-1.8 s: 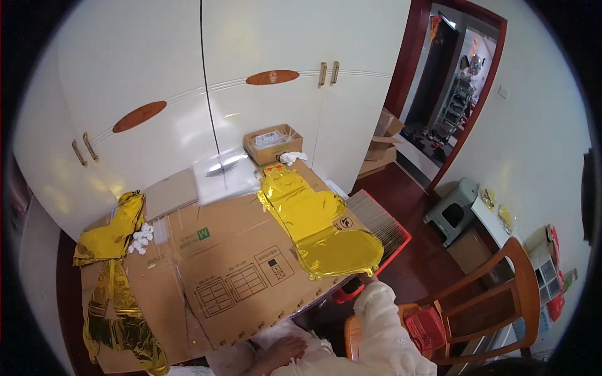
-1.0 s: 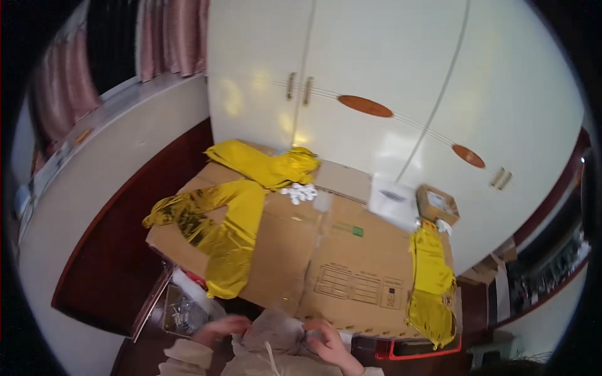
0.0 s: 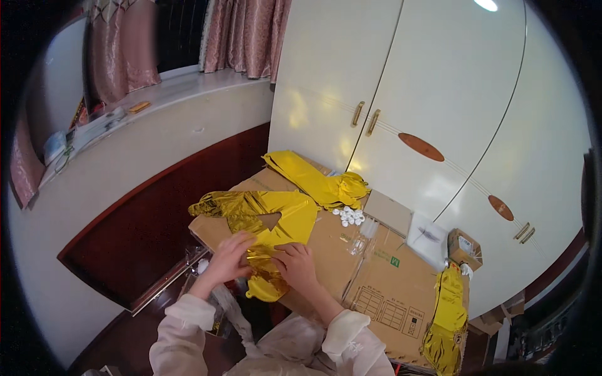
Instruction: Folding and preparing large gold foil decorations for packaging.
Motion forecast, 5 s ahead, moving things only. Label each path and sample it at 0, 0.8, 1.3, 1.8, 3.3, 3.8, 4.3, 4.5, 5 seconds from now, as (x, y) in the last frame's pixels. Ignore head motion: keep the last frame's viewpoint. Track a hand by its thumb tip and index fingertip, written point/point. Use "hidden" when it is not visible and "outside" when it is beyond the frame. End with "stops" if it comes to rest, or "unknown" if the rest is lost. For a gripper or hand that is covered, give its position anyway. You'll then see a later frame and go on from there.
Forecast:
gold foil letter A balloon: (268, 226) (251, 188) (178, 184) (140, 156) (404, 299) (429, 293) stops
left hand: (245, 263)/(248, 243) (183, 187)/(185, 188) (117, 173)/(119, 174) (136, 107)/(140, 103) (357, 307)/(367, 282) (380, 236)/(378, 236) (365, 222)/(363, 218) (358, 223)/(353, 218) (420, 296)/(419, 294)
right hand: (273, 260)/(275, 255) (286, 242)/(298, 224) (285, 243)/(297, 224) (286, 239)/(298, 221) (419, 338)/(435, 322) (421, 338)/(432, 326) (418, 343)/(432, 327) (419, 340)/(429, 326) (430, 332)/(430, 331)

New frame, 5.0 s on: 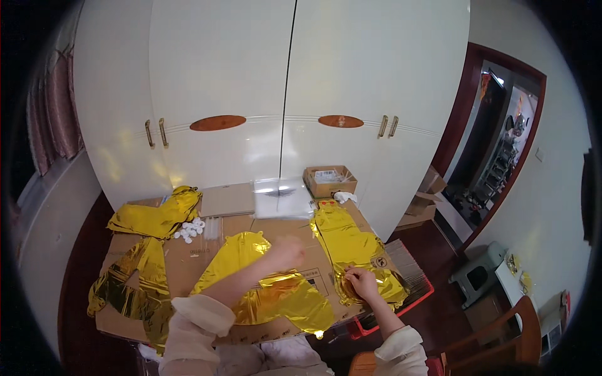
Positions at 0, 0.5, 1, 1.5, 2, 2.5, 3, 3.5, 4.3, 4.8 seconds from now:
gold foil letter balloon with red valve mark: (354, 252) (357, 245) (379, 220) (416, 197) (364, 264) (362, 264) (361, 259) (359, 257) (366, 255) (372, 256)
left hand: (302, 257)/(300, 254) (343, 273)/(342, 259) (349, 260)/(344, 234) (348, 258)/(340, 238) (344, 269)/(334, 262) (334, 263)/(331, 264) (338, 259)/(333, 263) (333, 263)/(331, 265) (336, 226)/(332, 228) (353, 222)/(341, 218)
right hand: (347, 274)/(347, 274) (358, 263)/(358, 266) (411, 213)/(410, 217) (437, 197)/(433, 194) (337, 303)/(334, 296) (339, 301)/(341, 294) (336, 280)/(344, 277) (355, 268)/(362, 267) (384, 238)/(383, 235) (391, 239)/(389, 238)

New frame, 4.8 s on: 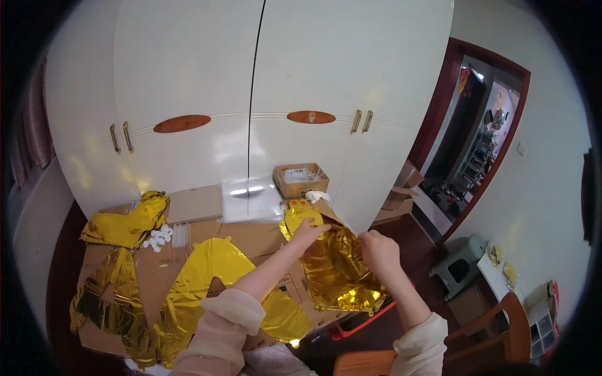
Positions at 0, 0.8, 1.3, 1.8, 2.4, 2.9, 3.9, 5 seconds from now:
gold foil letter balloon with red valve mark: (346, 258) (409, 244) (447, 268) (454, 286) (288, 246) (238, 285) (228, 287) (231, 295)
gold foil letter balloon with red valve mark: hidden (330, 249) (335, 262) (334, 263) (333, 259) stops
left hand: (324, 224)/(313, 219) (295, 215)/(289, 216) (296, 219)/(292, 218) (299, 218)/(293, 212) (271, 263)/(283, 266) (212, 253)/(207, 243) (229, 299)/(221, 273) (238, 329)/(229, 299)
right hand: (365, 243)/(363, 241) (438, 232)/(437, 234) (480, 242)/(481, 245) (485, 248)/(487, 250) (278, 298)/(274, 284) (223, 334)/(204, 317) (261, 284)/(259, 267) (271, 269)/(267, 256)

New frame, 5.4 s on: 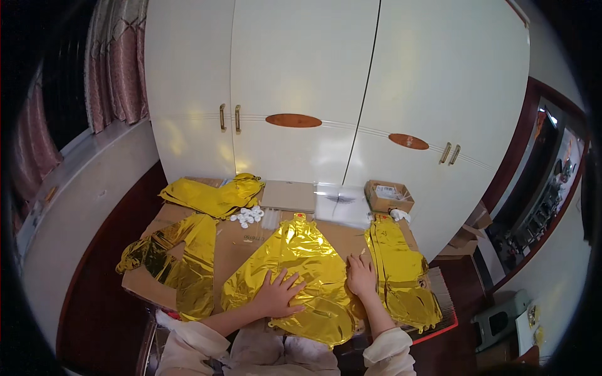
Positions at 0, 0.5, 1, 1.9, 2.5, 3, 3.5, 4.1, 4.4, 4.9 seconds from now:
left hand: (302, 309)/(304, 282) (304, 313)/(304, 289) (303, 313)/(304, 290) (303, 308)/(306, 282) (218, 215)/(220, 211) (217, 207)/(219, 199) (218, 205)/(219, 202) (216, 204)/(216, 204) stops
right hand: (350, 269)/(350, 257) (351, 268)/(351, 257) (352, 269)/(351, 257) (334, 267)/(332, 253) (232, 362)/(205, 371) (239, 214)/(229, 208) (236, 202)/(235, 201) (225, 207)/(225, 191) (230, 205)/(233, 197) (234, 204)/(235, 201)

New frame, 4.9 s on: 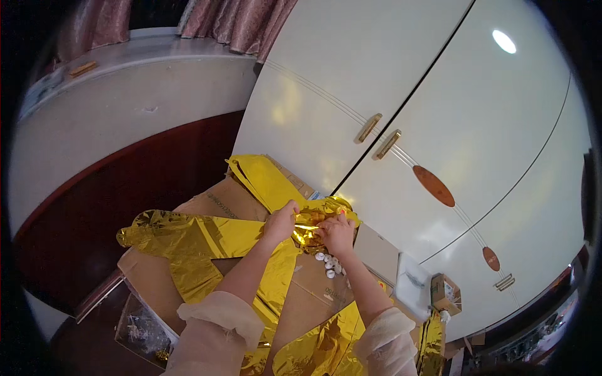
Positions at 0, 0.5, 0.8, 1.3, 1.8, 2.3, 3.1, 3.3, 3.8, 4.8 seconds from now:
curved gold foil letter balloon: (293, 202) (294, 203) (292, 202) (298, 203) (305, 190) (375, 130) (510, 254) (497, 293) (386, 364) (373, 360)
left hand: (294, 215)/(295, 215) (300, 224)/(302, 221) (293, 225)/(300, 219) (298, 217)/(299, 213) (314, 250)/(316, 235) (313, 247)/(316, 229) (310, 236)/(310, 220) (332, 247)/(325, 231) (385, 326)/(386, 331) (349, 346)/(354, 330)
right hand: (318, 230)/(320, 228) (322, 214)/(326, 210) (317, 222)/(319, 218) (321, 225)/(325, 218) (354, 181)/(350, 179) (448, 104)/(448, 103) (538, 242)/(537, 243) (519, 271)/(516, 271) outside outside

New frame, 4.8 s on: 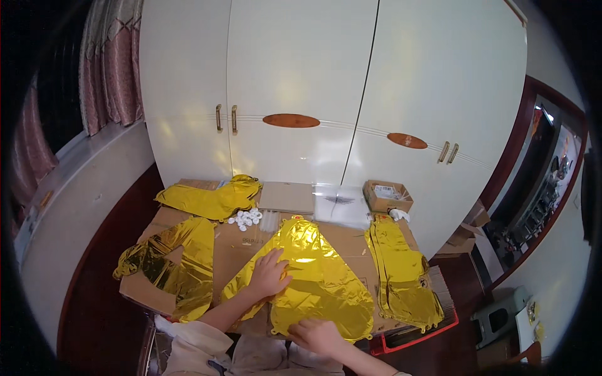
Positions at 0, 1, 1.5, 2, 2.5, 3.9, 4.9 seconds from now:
curved gold foil letter balloon: (315, 280) (307, 289) (307, 289) (310, 287) (313, 286) (310, 287) (313, 293)
left hand: (291, 277)/(287, 262) (294, 287)/(293, 270) (294, 288)/(293, 272) (293, 289)/(294, 271) (293, 288)/(295, 271) (293, 289)/(295, 272) (313, 285)/(314, 278)
right hand: (294, 336)/(296, 328) (322, 274)/(326, 256) (321, 274)/(324, 257) (332, 269)/(340, 254) (326, 266)/(338, 252) (320, 286)/(319, 262) (319, 290)/(316, 256)

